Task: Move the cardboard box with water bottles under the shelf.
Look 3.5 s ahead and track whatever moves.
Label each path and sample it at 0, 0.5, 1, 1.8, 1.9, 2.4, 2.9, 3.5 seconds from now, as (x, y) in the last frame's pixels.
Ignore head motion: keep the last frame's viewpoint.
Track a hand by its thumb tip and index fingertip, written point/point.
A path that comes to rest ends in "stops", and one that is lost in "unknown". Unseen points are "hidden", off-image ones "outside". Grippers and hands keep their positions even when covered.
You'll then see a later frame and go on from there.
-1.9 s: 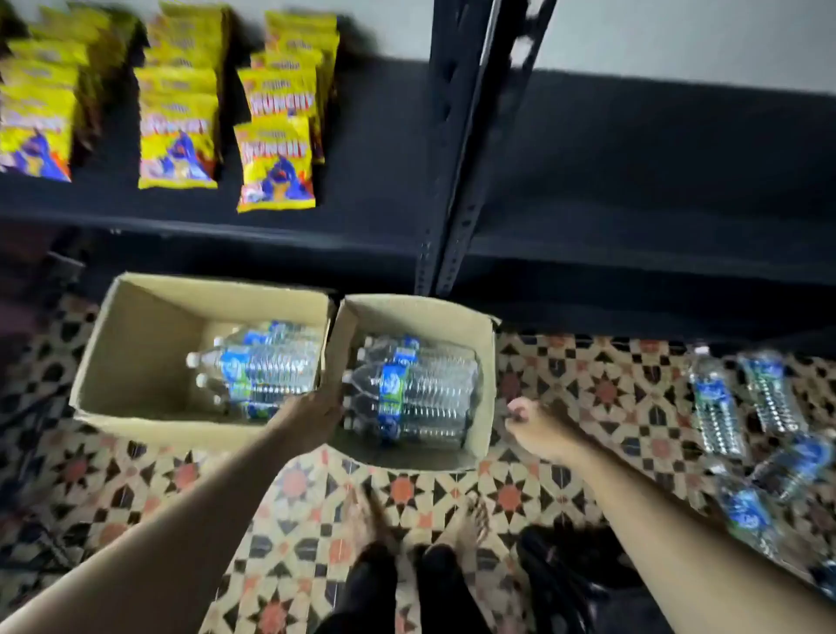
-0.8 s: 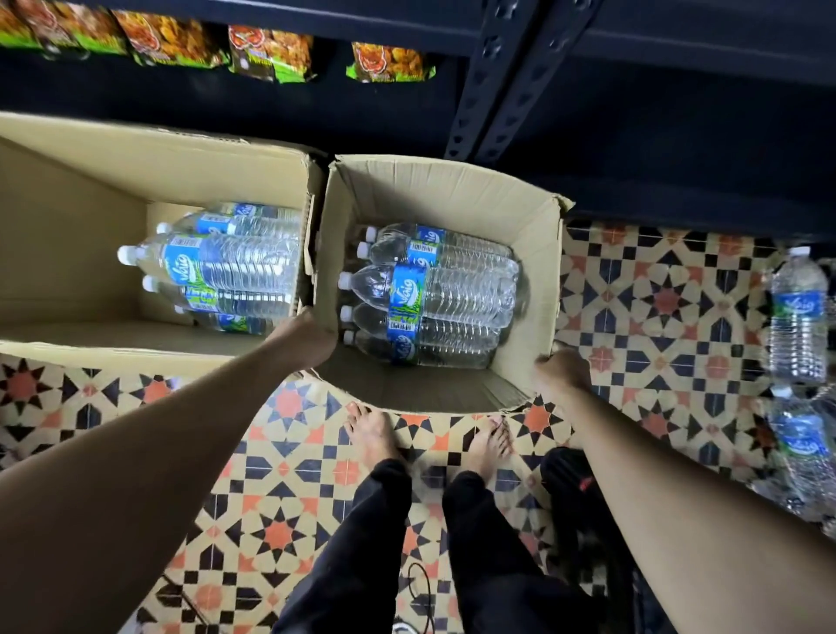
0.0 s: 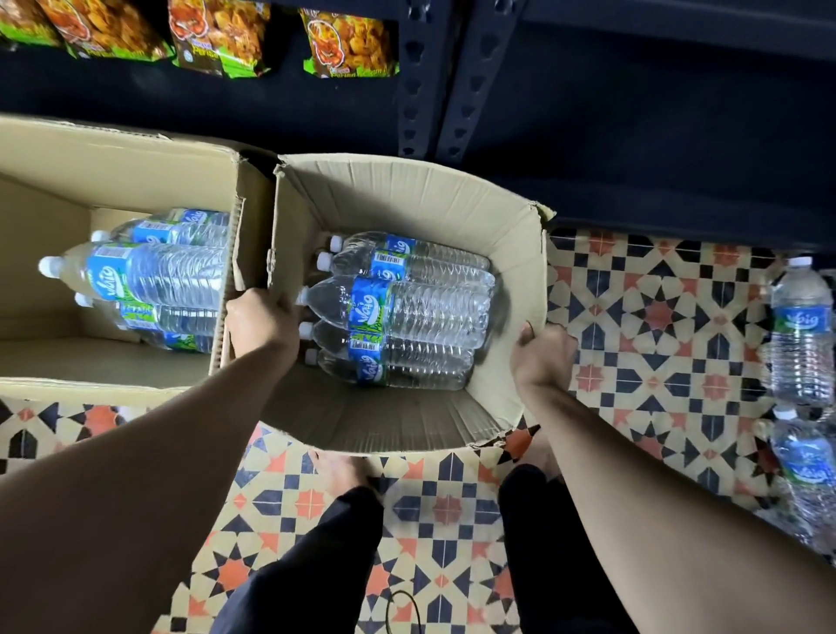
square cardboard box: (405, 303) (426, 325) (531, 349) (618, 323) (609, 328) (612, 338) (672, 326) (672, 326)
blue-label water bottle: (395, 306) (434, 330) (579, 350) (716, 326) (706, 331) (727, 332) (718, 333) (718, 333)
blue-label water bottle: (389, 346) (430, 368) (576, 386) (720, 360) (710, 365) (741, 366) hidden hidden
blue-label water bottle: (408, 267) (447, 290) (592, 314) (738, 293) (729, 295) (758, 295) hidden hidden
blue-label water bottle: (387, 371) (456, 395) (646, 414) (821, 379) (807, 384) outside hidden hidden
left hand: (287, 296)/(275, 315) (312, 323)/(303, 337) (472, 340)/(446, 346) (625, 319)/(601, 331) (604, 323)/(582, 336) (627, 322)/(609, 331) (557, 315)/(546, 304) (46, 318)/(73, 303)
right hand: (532, 322)/(532, 343) (583, 335)/(585, 351) (734, 355)/(729, 375) outside outside outside (750, 322)/(745, 308) (301, 310)/(316, 288)

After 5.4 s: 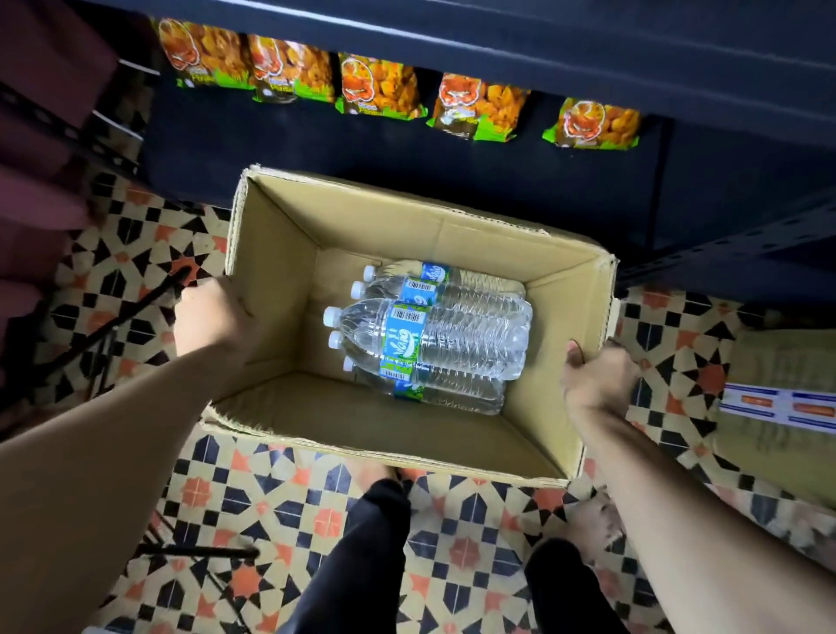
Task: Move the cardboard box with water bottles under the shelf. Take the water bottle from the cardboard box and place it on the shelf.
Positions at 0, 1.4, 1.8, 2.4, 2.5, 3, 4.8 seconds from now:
long rectangular cardboard box: (415, 327) (626, 368) (581, 357) (643, 376) (642, 365) stops
right hand: (580, 346)/(585, 369) outside outside outside outside outside outside

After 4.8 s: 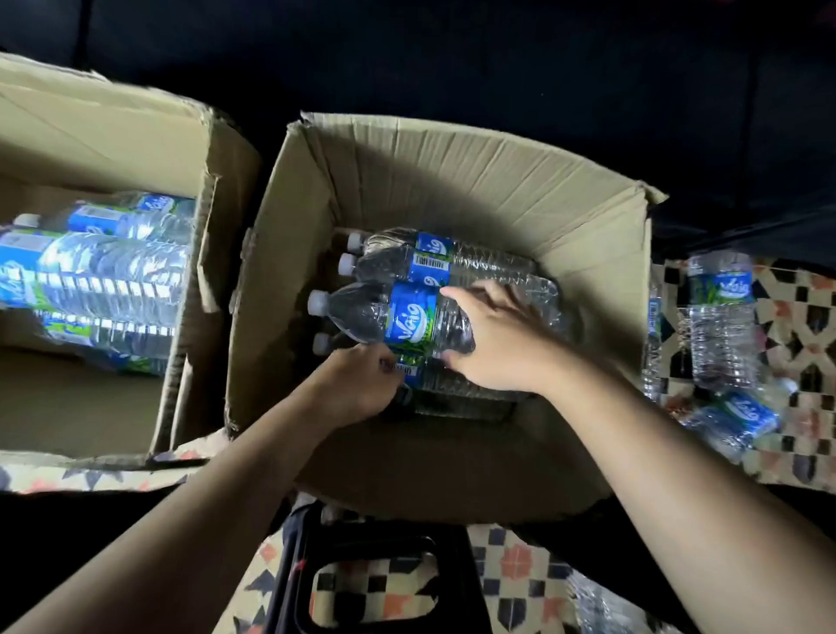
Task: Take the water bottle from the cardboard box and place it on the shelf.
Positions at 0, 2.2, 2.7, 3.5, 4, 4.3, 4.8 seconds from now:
blue-label water bottle: (431, 320) (462, 311) (463, 305) (495, 313) outside hidden hidden
blue-label water bottle: (438, 370) hidden hidden (418, 356) (492, 318) hidden hidden
right hand: (439, 348)/(442, 277) (456, 346)/(485, 241) (448, 341)/(489, 252) (464, 334)/(516, 277) (618, 339)/(832, 285) unknown

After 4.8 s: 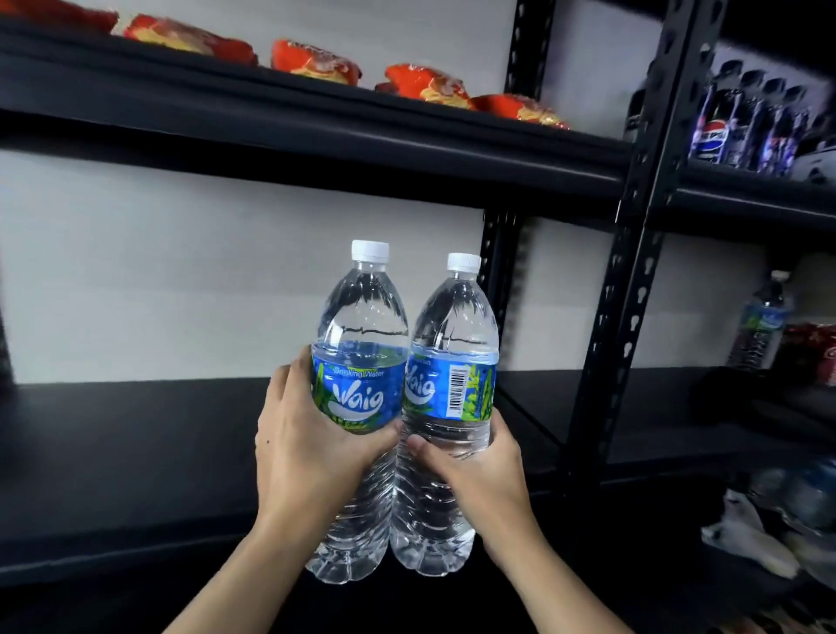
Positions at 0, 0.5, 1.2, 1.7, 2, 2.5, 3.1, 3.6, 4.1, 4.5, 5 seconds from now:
blue-label water bottle: (447, 416) (458, 352) (455, 340) (449, 334) (449, 324) stops
blue-label water bottle: (357, 412) (397, 331) (386, 324) (395, 332) (390, 331) (386, 323) (387, 320) (382, 322) (382, 315) stops
left hand: (407, 416)/(342, 345) (426, 345)/(380, 295) (409, 339)/(374, 295) (415, 346)/(379, 302) (410, 345)/(375, 304) (405, 339)/(371, 296) (407, 331)/(371, 292) (402, 373)/(356, 332) (396, 376)/(358, 359) (396, 375)/(360, 363) (398, 376)/(361, 371)
right hand: (410, 446)/(445, 409) (428, 359)/(454, 339) (423, 356)/(451, 330) (414, 376)/(468, 348) (422, 369)/(455, 349) (420, 371)/(444, 361) (427, 411)/(449, 397) stops

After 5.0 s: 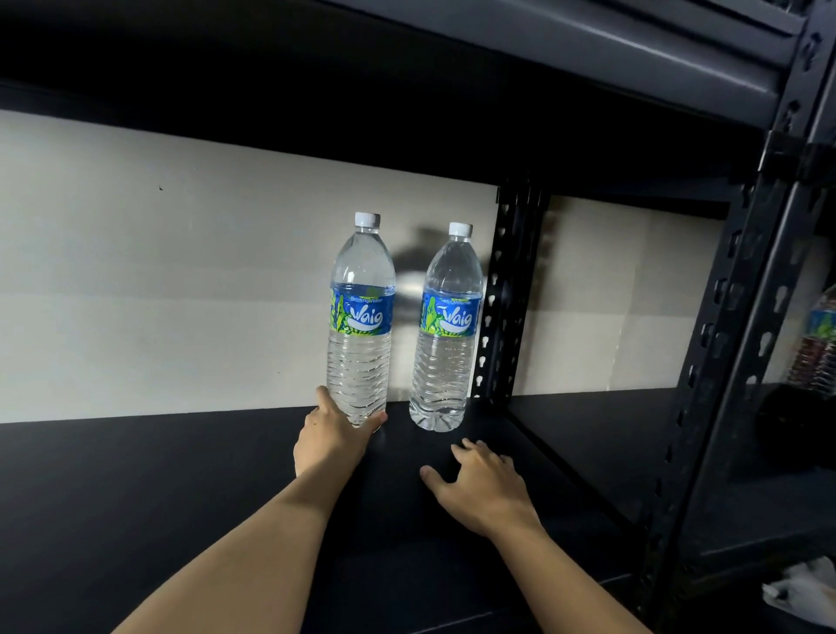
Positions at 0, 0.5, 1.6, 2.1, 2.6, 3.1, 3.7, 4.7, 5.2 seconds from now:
blue-label water bottle: (361, 325) (360, 327) (309, 315) stops
blue-label water bottle: hidden hidden outside outside outside outside outside hidden (168, 354)
left hand: (383, 413)/(332, 404) (383, 423)/(323, 390) outside unknown
right hand: (425, 465)/(455, 438) (424, 464)/(454, 440) outside outside outside outside outside outside/(210, 532) (159, 379)/(269, 336)

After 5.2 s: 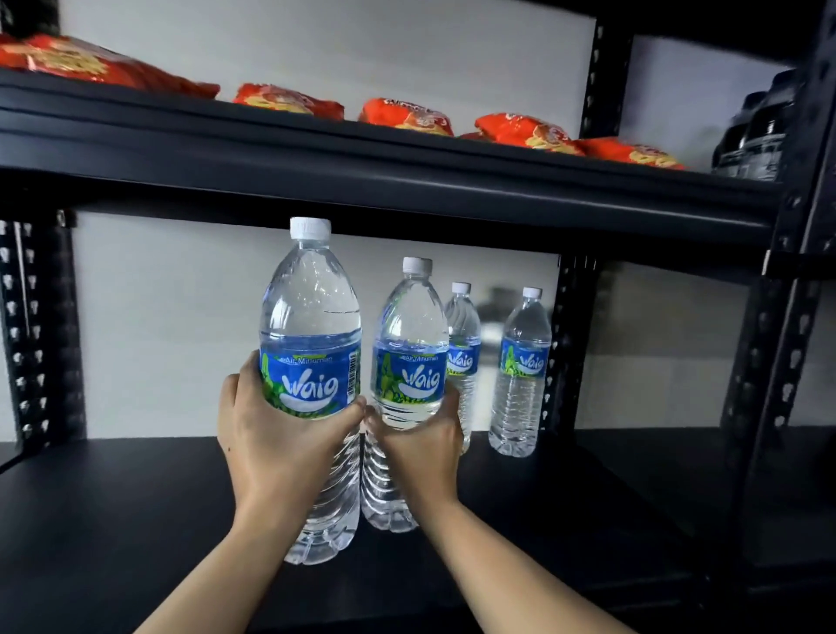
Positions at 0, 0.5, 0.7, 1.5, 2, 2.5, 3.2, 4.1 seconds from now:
blue-label water bottle: (408, 395) (388, 396) (388, 396) (380, 370) stops
blue-label water bottle: (312, 392) (292, 401) (291, 402) (275, 395) (273, 395) (274, 390) (291, 391) (294, 371)
left hand: (361, 400)/(294, 356) (336, 412)/(279, 380) (337, 414)/(280, 381) (322, 407)/(267, 376) (317, 407)/(263, 378) (319, 397)/(267, 370) (327, 404)/(283, 368) (318, 443)/(276, 432)
right hand: (360, 408)/(418, 380) (348, 423)/(408, 387) (354, 477)/(400, 432) (348, 442)/(388, 427) (352, 441)/(395, 424) (357, 487)/(398, 457) (365, 499)/(402, 469) (368, 498)/(402, 466)

